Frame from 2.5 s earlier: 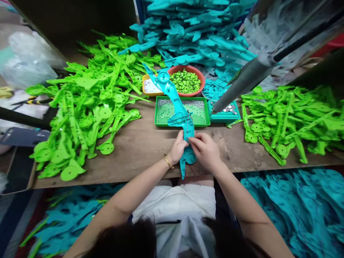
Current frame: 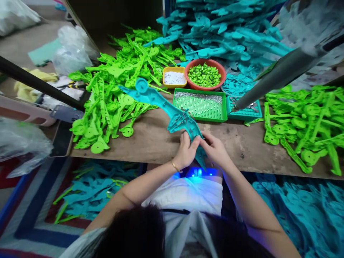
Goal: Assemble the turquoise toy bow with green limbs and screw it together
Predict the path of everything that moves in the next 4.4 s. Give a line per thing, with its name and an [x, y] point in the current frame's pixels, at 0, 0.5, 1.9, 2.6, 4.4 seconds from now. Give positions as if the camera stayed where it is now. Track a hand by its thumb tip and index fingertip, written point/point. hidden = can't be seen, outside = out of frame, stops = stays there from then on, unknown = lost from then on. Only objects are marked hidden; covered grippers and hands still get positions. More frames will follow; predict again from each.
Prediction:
turquoise toy bow body with wires: [182, 122] [183, 157] [199, 147] stops
left hand: [197, 139]/[197, 138] [185, 148]/[178, 154] [110, 105]/[121, 107] [120, 103]/[124, 101] [194, 150]/[194, 146]
right hand: [198, 138]/[194, 133] [202, 165]/[195, 157] [192, 143]/[191, 142] [206, 151]/[202, 146] unknown

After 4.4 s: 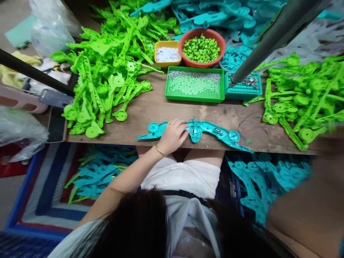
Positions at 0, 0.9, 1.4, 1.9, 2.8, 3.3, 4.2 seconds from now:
turquoise toy bow body with wires: [195, 130] [196, 131] [196, 128] [201, 125] [195, 130] stops
left hand: [189, 131]/[189, 128] [189, 131]/[189, 132] [199, 131]/[201, 127] [193, 125]/[191, 124] [186, 130]/[190, 128] [189, 131]/[190, 130] [189, 134]/[189, 132]

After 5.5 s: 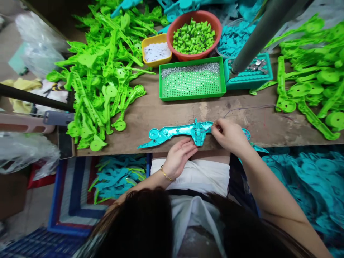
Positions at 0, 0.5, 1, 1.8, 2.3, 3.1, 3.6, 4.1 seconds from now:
turquoise toy bow body with wires: [199, 132] [202, 128] [201, 132] [201, 137] [196, 140] [195, 138] [192, 134] [191, 132]
left hand: [194, 145]/[193, 140] [200, 135]/[197, 135] [201, 141]/[197, 140] [205, 148]/[203, 143] [192, 143]/[191, 143] [187, 136]/[186, 136] [175, 133]/[179, 133] [175, 131]/[179, 132]
right hand: [213, 128]/[214, 131] [213, 130]/[214, 132] [213, 133]/[215, 137] [214, 133]/[214, 135] [204, 135]/[204, 137] [200, 141]/[200, 138] [204, 144]/[198, 139] [205, 140]/[200, 136]

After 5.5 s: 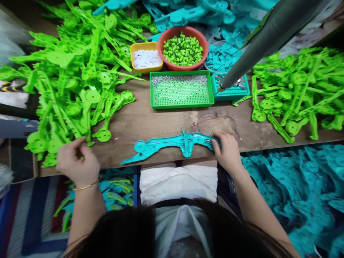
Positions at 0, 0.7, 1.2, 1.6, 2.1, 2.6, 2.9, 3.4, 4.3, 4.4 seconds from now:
turquoise toy bow body with wires: [187, 143] [205, 136] stops
green plastic bow limb: hidden hidden [16, 152] [130, 129] [118, 119] [110, 121] stops
green plastic bow limb: hidden hidden hidden hidden hidden hidden [110, 86] [146, 142] [141, 144] [140, 145]
left hand: [85, 144]/[85, 135] [101, 160]/[94, 150] [4, 144]/[7, 136] [161, 149]/[159, 145] [122, 143]/[129, 141] [111, 89]/[105, 86] [110, 83]/[117, 80] [166, 158]/[162, 148] [148, 147]/[146, 143] [143, 147]/[143, 144]
right hand: [213, 139]/[213, 134] [134, 153]/[132, 152] unknown

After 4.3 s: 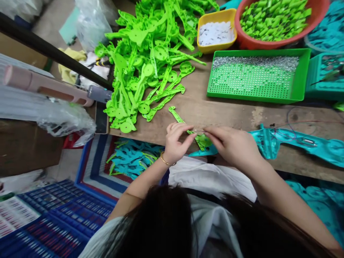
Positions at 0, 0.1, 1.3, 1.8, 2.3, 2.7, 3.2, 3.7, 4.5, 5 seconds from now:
left hand: [196, 134]/[194, 129] [192, 133]/[191, 129] [179, 118]/[181, 119] [183, 125]/[183, 120] [183, 129]/[190, 122] [184, 129]/[191, 121] [185, 124]/[191, 122] [190, 124]/[191, 123] stops
right hand: [207, 135]/[204, 131] [203, 134]/[201, 132] [187, 135]/[186, 135] [188, 136]/[187, 134] [193, 130]/[191, 131] [192, 127]/[190, 128] [197, 132]/[197, 133] stops

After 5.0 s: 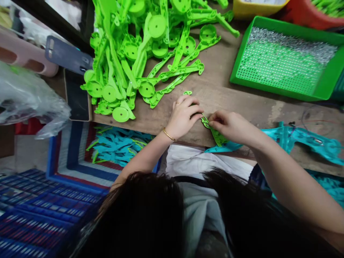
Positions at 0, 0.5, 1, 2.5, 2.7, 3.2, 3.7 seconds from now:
turquoise toy bow body with wires: [285, 138] [285, 138] [285, 138] [294, 139] [294, 139] [297, 138] [297, 140]
green plastic bow limb: [205, 122] [204, 122] [200, 117] [203, 122] stops
left hand: [203, 114]/[202, 113] [202, 115]/[200, 114] [207, 137]/[213, 132] [242, 153]/[232, 134] [240, 151]/[230, 134] [239, 148]/[237, 134] [239, 148]/[236, 134]
right hand: [211, 123]/[210, 125] [211, 128]/[211, 125] [216, 137]/[213, 136] [240, 137]/[235, 137] [240, 137]/[235, 136] [249, 133]/[242, 132] [253, 134]/[247, 132]

